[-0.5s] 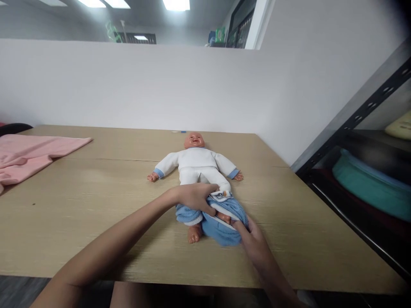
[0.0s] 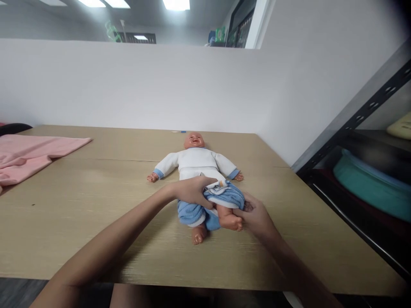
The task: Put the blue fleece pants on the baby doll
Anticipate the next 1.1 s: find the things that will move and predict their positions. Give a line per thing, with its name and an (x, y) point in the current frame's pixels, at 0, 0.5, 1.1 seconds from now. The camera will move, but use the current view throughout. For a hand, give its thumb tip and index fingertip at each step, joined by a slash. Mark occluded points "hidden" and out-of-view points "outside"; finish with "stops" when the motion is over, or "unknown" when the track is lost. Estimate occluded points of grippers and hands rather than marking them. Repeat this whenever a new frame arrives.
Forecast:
left hand: (213, 208)/(217, 194) (210, 208)/(205, 197) (196, 199)/(193, 186)
right hand: (229, 207)/(229, 199) (225, 212)/(216, 196) (226, 193)/(219, 189)

